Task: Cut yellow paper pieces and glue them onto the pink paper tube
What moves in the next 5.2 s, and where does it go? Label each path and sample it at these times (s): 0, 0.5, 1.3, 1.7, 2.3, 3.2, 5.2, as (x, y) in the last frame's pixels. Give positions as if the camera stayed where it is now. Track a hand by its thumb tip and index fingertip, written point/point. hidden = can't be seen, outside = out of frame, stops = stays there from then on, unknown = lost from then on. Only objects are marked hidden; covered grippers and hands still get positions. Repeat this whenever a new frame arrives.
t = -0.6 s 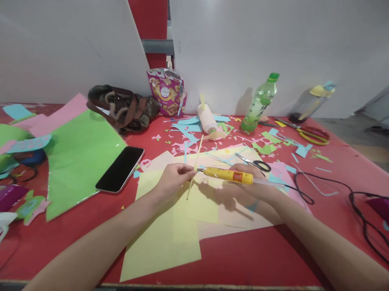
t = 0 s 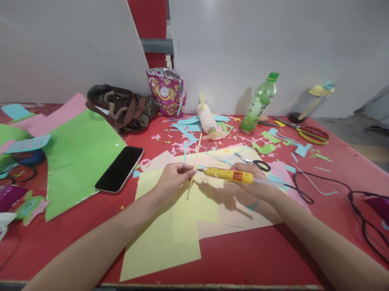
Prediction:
yellow hot glue gun: (232, 175) (238, 158) (256, 153) stops
thin pale yellow stick: (194, 166) (190, 161) (188, 158) (189, 159) (188, 160) (201, 187) (203, 187)
light blue paper cutout: (221, 160) (221, 160) (221, 160) (227, 169) (224, 161) (193, 169) (194, 172)
left hand: (199, 171)/(196, 171) (195, 165)/(192, 166) (191, 164)/(190, 166) (192, 165)/(191, 166) (191, 163)/(190, 164) (197, 185)/(200, 190) (200, 185)/(202, 194)
right hand: (232, 175)/(235, 180) (246, 165)/(243, 155) (230, 165)/(227, 167) (251, 167)/(244, 166) (232, 162)/(235, 163) (211, 182)/(207, 186) (213, 186)/(209, 188)

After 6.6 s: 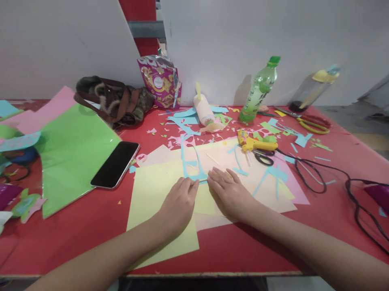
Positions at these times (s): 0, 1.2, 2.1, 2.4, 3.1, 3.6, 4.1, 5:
left hand: (198, 190)/(202, 183) (194, 191)/(203, 182) (199, 181)/(202, 178) (204, 185)/(202, 181) (198, 183)/(199, 187) (199, 183)/(200, 187) (200, 183)/(200, 186) (196, 179)/(196, 176)
right hand: (218, 189)/(208, 179) (215, 187)/(207, 181) (214, 175)/(209, 178) (209, 182)/(205, 180) (213, 185)/(206, 183) (213, 185)/(207, 183) (215, 181)/(214, 184) (222, 172)/(219, 175)

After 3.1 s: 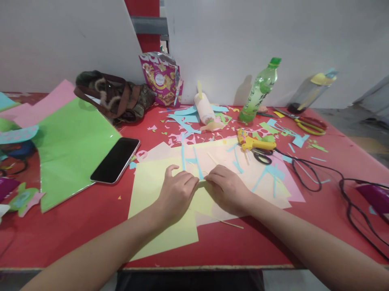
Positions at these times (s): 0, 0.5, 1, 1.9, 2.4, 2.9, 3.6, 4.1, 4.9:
thin pale yellow stick: (202, 181) (203, 180) (205, 180) (204, 174) (204, 160) (202, 156) (200, 150) (202, 141) (200, 153)
black-handled scissors: (260, 156) (260, 156) (260, 156) (260, 156) (260, 156) (259, 154) (276, 163) (244, 159) (240, 164)
left hand: (198, 180)/(199, 185) (199, 180)/(199, 184) (200, 180)/(199, 183) (196, 176)/(196, 173) (184, 166)/(186, 173) unknown
right hand: (212, 182)/(206, 181) (212, 182)/(207, 180) (215, 178)/(213, 182) (222, 170)/(219, 173) (239, 155)/(237, 157) (261, 156)/(261, 157) (281, 167)/(288, 168) (238, 157)/(242, 168) (237, 162)/(240, 175)

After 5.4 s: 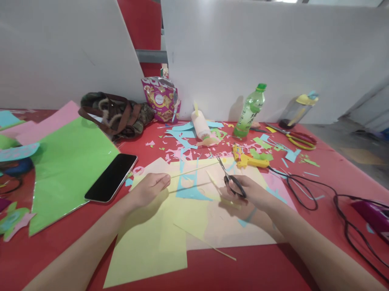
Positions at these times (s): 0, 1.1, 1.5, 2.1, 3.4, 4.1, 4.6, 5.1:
thin pale yellow stick: (196, 170) (194, 188) (185, 194) (167, 227) (156, 236) (192, 211) (197, 188) (194, 171)
black-handled scissors: (231, 182) (227, 189) (219, 201) (220, 192) (210, 214) (214, 202) (229, 181) (229, 182)
left hand: (172, 175)/(162, 186) (179, 177)/(177, 177) (180, 174)/(176, 171) (187, 180)/(183, 189) (195, 198)/(191, 215) (189, 181)/(183, 188) (187, 184)/(180, 189) (182, 181)/(182, 191)
right hand: (228, 180)/(238, 192) (216, 199)/(222, 193) (205, 209)/(213, 202) (220, 190)/(218, 201) (208, 216)/(226, 232) (213, 209)/(212, 208) (220, 190)/(227, 186) (226, 177)/(226, 185)

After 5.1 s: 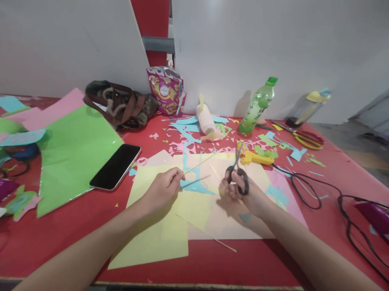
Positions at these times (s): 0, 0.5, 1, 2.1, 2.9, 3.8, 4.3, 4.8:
thin pale yellow stick: (198, 165) (204, 169) (203, 177) (177, 184) (200, 167) (209, 173) (210, 172) (213, 174)
black-handled scissors: (237, 174) (217, 195) (214, 196) (218, 194) (239, 175) (208, 202) (205, 203) (214, 203)
left hand: (185, 173)/(185, 183) (189, 179)/(192, 184) (191, 187)/(193, 192) (205, 193)/(198, 190) (180, 175)/(181, 182) (191, 184)/(194, 186) (190, 186)/(191, 185) (194, 183)/(193, 186)
right hand: (230, 172)/(230, 180) (215, 193)/(222, 207) (210, 197)/(222, 210) (205, 199)/(215, 197) (228, 171)/(232, 179) (208, 198)/(218, 212) (203, 200)/(215, 216) (202, 198)/(217, 219)

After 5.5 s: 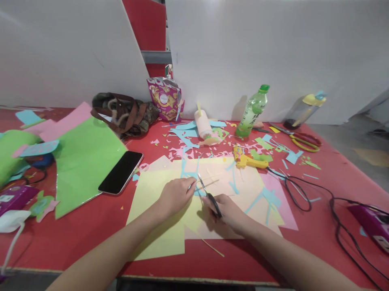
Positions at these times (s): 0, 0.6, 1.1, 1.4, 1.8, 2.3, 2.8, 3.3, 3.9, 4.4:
thin pale yellow stick: (210, 178) (213, 169) (159, 114) (159, 114) (159, 114) (159, 114) (159, 114) (159, 126) (172, 140) (205, 151)
black-handled scissors: (210, 199) (214, 186) (214, 180) (219, 176) (221, 169) stops
left hand: (196, 182)/(195, 188) (199, 178)/(197, 185) (199, 174)/(200, 180) (198, 174)/(199, 181) (201, 181)/(202, 191) (202, 181)/(204, 189) (198, 178)/(202, 180) (199, 188)/(205, 182) (198, 187)/(205, 182) (198, 182)/(204, 181)
right hand: (202, 194)/(213, 217) (208, 196)/(214, 209) (206, 185)/(217, 201) (224, 182)/(226, 185) (206, 185)/(201, 179) (208, 182)/(205, 186) (194, 163)/(195, 168) (164, 138)/(165, 134) (181, 143)/(182, 145) (228, 170)/(223, 175)

